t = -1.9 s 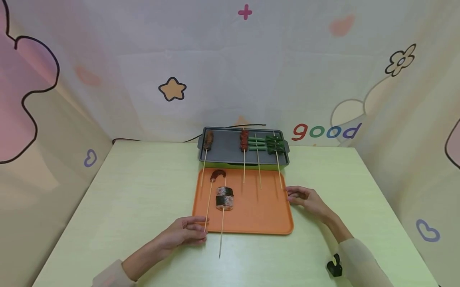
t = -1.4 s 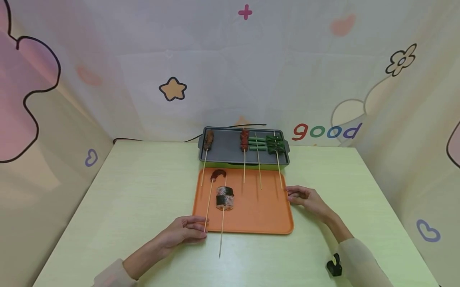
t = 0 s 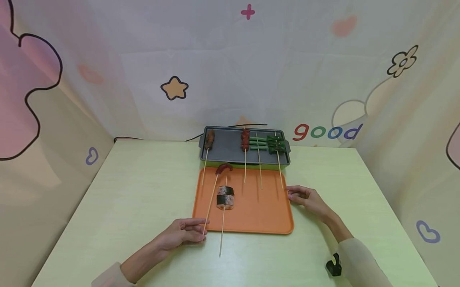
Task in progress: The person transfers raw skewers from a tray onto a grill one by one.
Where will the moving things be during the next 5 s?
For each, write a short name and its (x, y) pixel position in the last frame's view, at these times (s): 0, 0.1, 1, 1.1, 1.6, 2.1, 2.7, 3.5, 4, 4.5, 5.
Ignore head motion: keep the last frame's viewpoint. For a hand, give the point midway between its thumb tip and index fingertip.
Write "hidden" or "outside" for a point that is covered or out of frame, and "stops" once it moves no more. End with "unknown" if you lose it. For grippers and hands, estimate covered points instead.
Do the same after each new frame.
curved red sausage skewer: (220, 170) (220, 169) (220, 147) (222, 147) (219, 136) stops
left hand: (211, 222) (211, 222) (217, 200) (218, 197) (219, 174) (220, 167) (220, 167) (216, 172) (212, 192) (216, 225) (220, 234)

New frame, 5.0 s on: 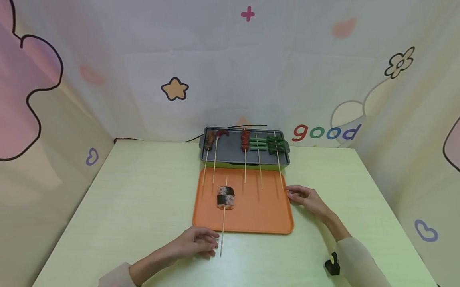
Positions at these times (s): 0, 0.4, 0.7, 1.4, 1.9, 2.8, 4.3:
seaweed-wrapped meat roll skewer: (226, 200) (226, 200) (226, 200) (225, 199) (226, 193) (229, 172) (233, 151)
left hand: (221, 235) (222, 234) (224, 234) (227, 233) (228, 230) (231, 211) (235, 175)

